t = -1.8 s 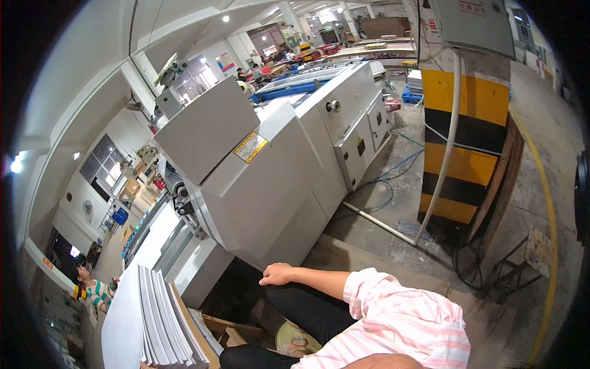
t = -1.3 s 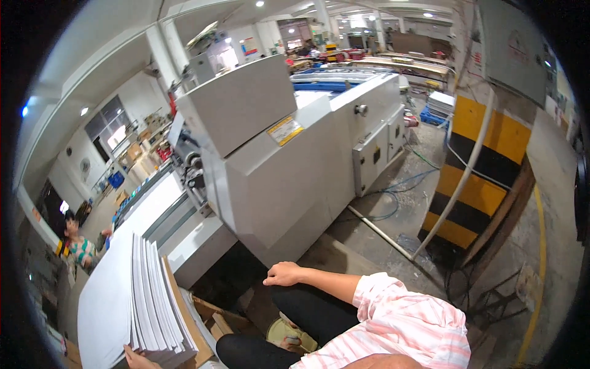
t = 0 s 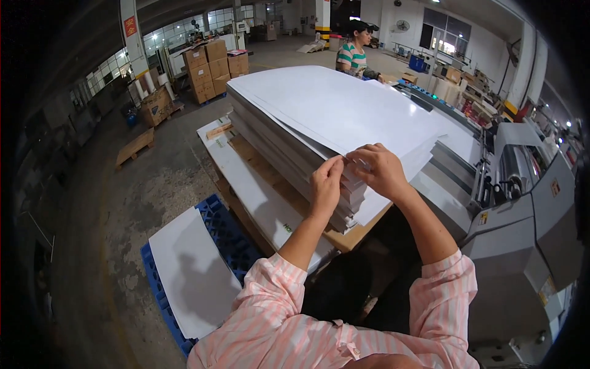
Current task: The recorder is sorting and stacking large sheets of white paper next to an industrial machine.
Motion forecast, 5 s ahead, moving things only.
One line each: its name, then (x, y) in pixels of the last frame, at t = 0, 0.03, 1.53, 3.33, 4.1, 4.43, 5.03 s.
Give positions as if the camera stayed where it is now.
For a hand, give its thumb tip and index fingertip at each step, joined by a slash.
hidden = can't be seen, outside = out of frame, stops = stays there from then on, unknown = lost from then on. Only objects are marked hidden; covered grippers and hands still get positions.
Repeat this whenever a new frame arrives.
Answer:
bunch of large white paper sheets: (327, 111) (328, 111) (323, 105) (330, 111) (324, 96) (323, 105) (321, 102)
left hand: (343, 162)/(346, 161) (341, 161)/(345, 159) (349, 163)/(353, 170) (341, 162)/(325, 154) (351, 167)/(355, 174) (350, 168)/(351, 174) (347, 170)/(350, 164)
right hand: (359, 161)/(355, 157) (358, 163)/(354, 159) (360, 149)/(360, 139) (353, 158)/(355, 158) (368, 114)/(364, 119) (355, 152)/(356, 151) (358, 140)/(354, 138)

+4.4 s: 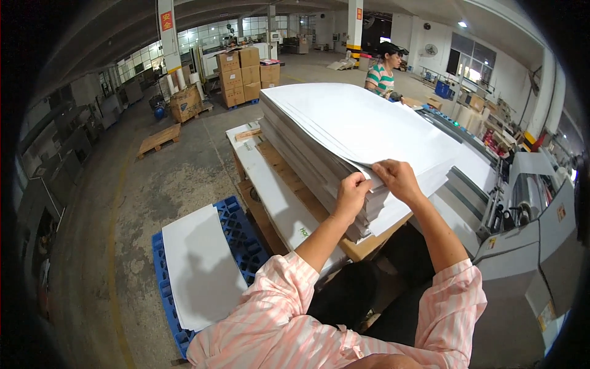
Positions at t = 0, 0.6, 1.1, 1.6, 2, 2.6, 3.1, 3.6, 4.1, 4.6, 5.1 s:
bunch of large white paper sheets: (350, 122) (349, 119) (351, 126) (360, 127) (375, 114) (362, 117) (364, 125) (360, 126) (361, 129) (350, 128) (348, 124)
left hand: (370, 181)/(371, 187) (366, 184)/(370, 178) (349, 168)/(355, 166) (363, 177)/(360, 167) (370, 177)/(368, 174) (368, 195)/(369, 182) (373, 195)/(368, 176) (358, 169)/(359, 169) (358, 166)/(352, 169) (363, 176)/(364, 186) (369, 176)/(372, 187)
right hand: (376, 166)/(377, 167) (379, 155)/(377, 154) (370, 181)/(373, 178) (380, 182)/(374, 168) (399, 138)/(397, 139) (394, 140)/(385, 148) (386, 171)/(384, 163) (390, 172)/(383, 166) (374, 173)/(377, 175) (382, 178)/(381, 168) (387, 172)/(385, 160)

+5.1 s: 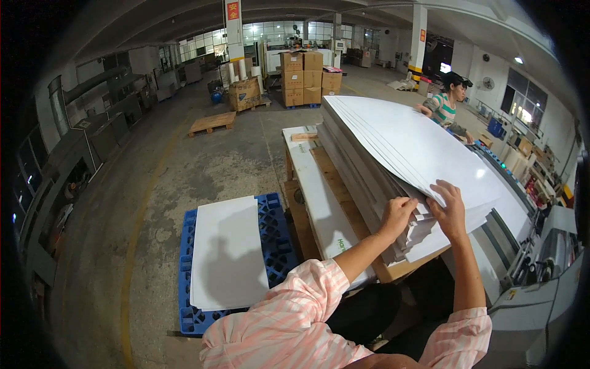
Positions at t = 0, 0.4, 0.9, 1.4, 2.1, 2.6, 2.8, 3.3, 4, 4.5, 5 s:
bunch of large white paper sheets: (406, 146) (422, 134) (413, 148) (412, 148) (415, 150) (417, 146) (420, 142) (409, 148) (411, 149) (429, 163) (435, 165)
left hand: (416, 200)/(416, 212) (413, 200)/(413, 210) (414, 196)/(418, 196) (412, 205)/(411, 195) (407, 192)/(403, 190) (405, 190)/(393, 184) (409, 189)/(412, 198) (411, 201)/(413, 207) (412, 198)/(415, 205) (397, 189)/(399, 191) (398, 180)/(399, 183)
right hand: (433, 199)/(434, 188) (453, 162)/(446, 167) (426, 204)/(426, 191) (425, 203)/(423, 195) (424, 204)/(423, 203) (432, 203)/(435, 193) (437, 178)/(435, 178) (427, 201)/(427, 198) (421, 214)/(420, 205) (445, 278)/(451, 268) (434, 316)/(431, 321)

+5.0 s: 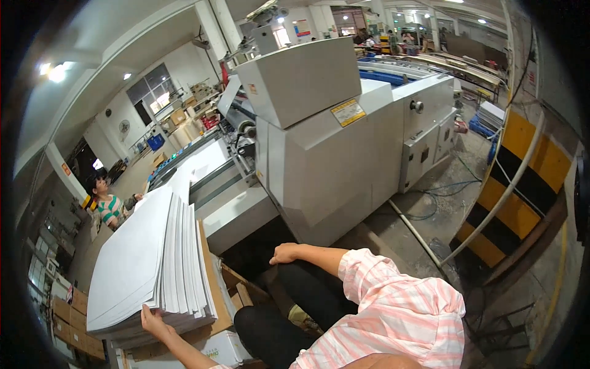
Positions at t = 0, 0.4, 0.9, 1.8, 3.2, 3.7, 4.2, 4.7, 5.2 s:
bunch of large white paper sheets: (132, 263) (130, 261) (129, 247) (132, 248) (118, 286) (117, 293) stops
left hand: (142, 304)/(146, 301) (137, 301)/(141, 299) (126, 292)/(131, 294) (127, 294)/(131, 296) (149, 297)/(155, 294) (155, 295)/(159, 295) (152, 294)/(156, 293) (144, 309)/(140, 302) (150, 300)/(148, 301)
right hand: (271, 264)/(279, 262) (274, 259)/(281, 258) (281, 249)/(290, 250) (289, 249)/(294, 250) (278, 268)/(283, 262) (153, 283)/(151, 280) (155, 287)/(154, 283) (156, 282)/(159, 279) (149, 286)/(153, 283)

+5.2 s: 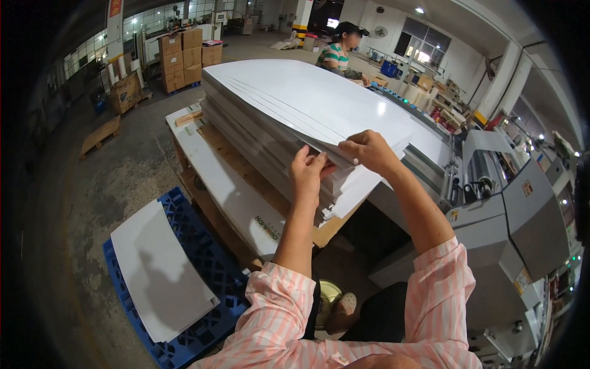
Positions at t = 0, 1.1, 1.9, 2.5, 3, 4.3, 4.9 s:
left hand: (323, 151)/(310, 144) (335, 157)/(335, 169) (334, 156)/(328, 145) (310, 150)/(308, 145) (329, 145)/(312, 142) (328, 152)/(300, 139) (324, 144)/(307, 142)
right hand: (341, 146)/(343, 149) (353, 133)/(349, 136) (348, 153)/(347, 151) (338, 157)/(340, 156) (350, 141)/(355, 132) (346, 152)/(338, 146) (347, 156)/(340, 144)

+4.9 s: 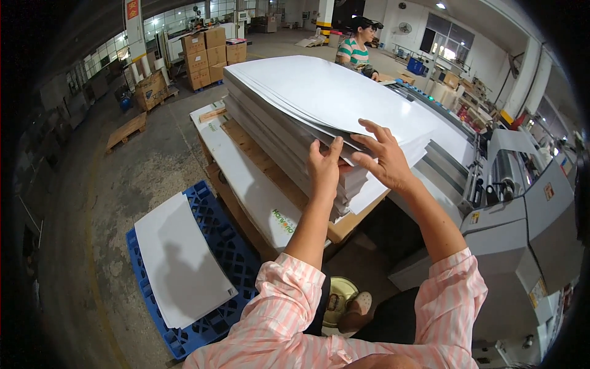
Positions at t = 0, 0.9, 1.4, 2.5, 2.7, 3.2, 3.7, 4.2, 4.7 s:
left hand: (339, 139)/(324, 138) (338, 145)/(325, 137) (337, 144)/(336, 138) (345, 153)/(345, 148) (339, 154)/(338, 147) (351, 175)/(346, 158) (337, 141)/(320, 133) (338, 145)/(331, 137) (344, 139)/(344, 146)
right hand: (362, 152)/(355, 139) (371, 150)/(357, 143) (363, 148)/(359, 139) (360, 148)/(355, 140) (354, 151)/(353, 140) (359, 147)/(356, 143) (373, 141)/(354, 131) (353, 138)/(359, 146) (361, 131)/(361, 123)

